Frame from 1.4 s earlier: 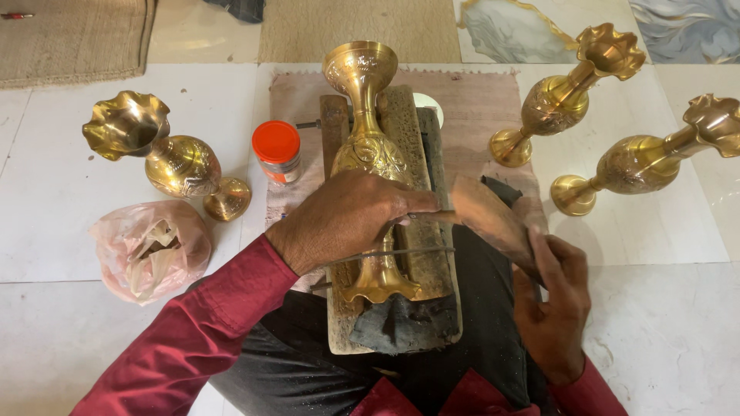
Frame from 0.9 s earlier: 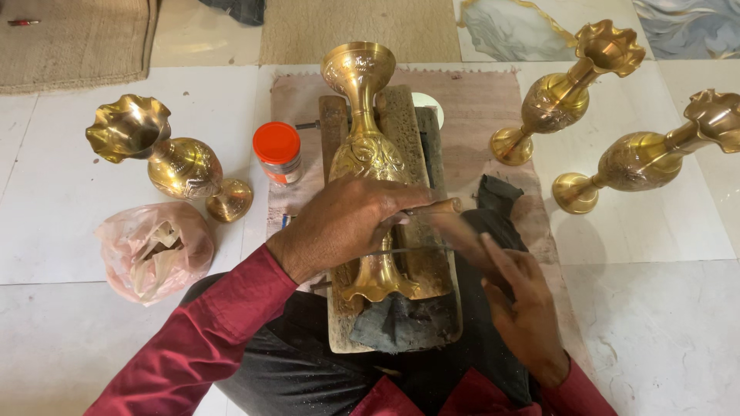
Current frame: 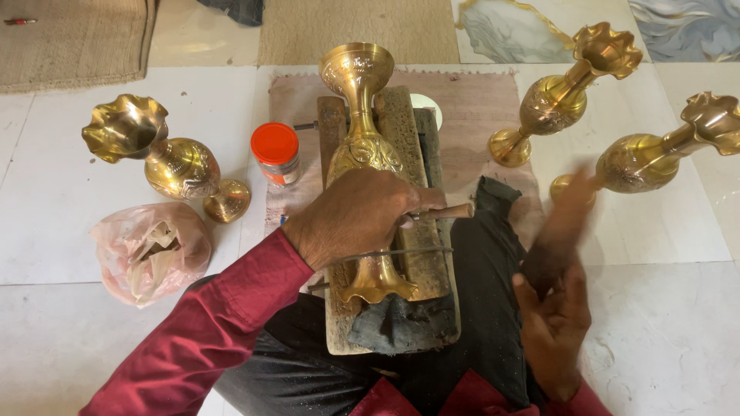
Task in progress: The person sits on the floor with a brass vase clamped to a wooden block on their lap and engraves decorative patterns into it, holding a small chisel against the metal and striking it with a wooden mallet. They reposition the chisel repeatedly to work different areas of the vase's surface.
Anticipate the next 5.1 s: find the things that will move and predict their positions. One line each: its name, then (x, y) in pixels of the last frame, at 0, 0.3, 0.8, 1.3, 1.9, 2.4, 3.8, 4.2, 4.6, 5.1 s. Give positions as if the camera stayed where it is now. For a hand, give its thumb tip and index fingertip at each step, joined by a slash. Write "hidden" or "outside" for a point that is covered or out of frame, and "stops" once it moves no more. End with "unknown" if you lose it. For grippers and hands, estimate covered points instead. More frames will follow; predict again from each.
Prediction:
wooden mallet stick: (558, 235) (495, 239) (472, 255) (530, 236) (500, 240) (457, 234) (451, 222) (474, 208) (521, 192) (505, 198)
small engraving chisel: (441, 213) (416, 184) (444, 216) (450, 221) (446, 217) (424, 217) (386, 191) (410, 199) stops
left hand: (400, 216)/(448, 198) (404, 202)/(433, 172) (400, 207)/(449, 205) (411, 206)/(458, 207) (404, 206)/(450, 204) (383, 221)/(431, 209) (388, 218)/(398, 180) (395, 223)/(411, 187) stops
right hand: (519, 278)/(559, 237) (496, 285)/(513, 237) (468, 283)/(475, 235) (490, 283)/(531, 242) (496, 289)/(526, 256) (478, 278)/(482, 232) (478, 272)/(477, 225) (502, 249)/(499, 202) (540, 231)/(550, 180) (551, 237)/(559, 188)

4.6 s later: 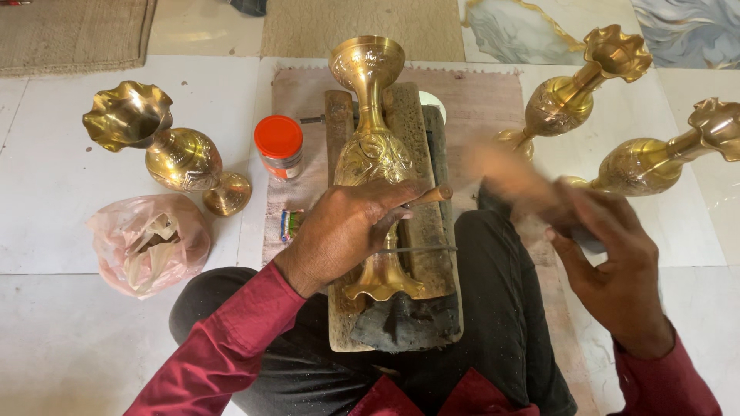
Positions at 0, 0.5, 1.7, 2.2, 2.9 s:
wooden mallet stick: (534, 194) (518, 200) (564, 201) (605, 195) (512, 186)
small engraving chisel: (423, 200) (421, 199) (427, 199) (429, 203) (393, 203)
left hand: (405, 222)/(425, 185) (406, 222)/(426, 187) (404, 220)/(438, 184) (396, 221)/(435, 188) (379, 223)/(400, 190)
right hand: (552, 234)/(566, 183) (562, 241)/(575, 192) (550, 249)/(578, 202) (553, 249)/(579, 214) (544, 232)/(553, 180)

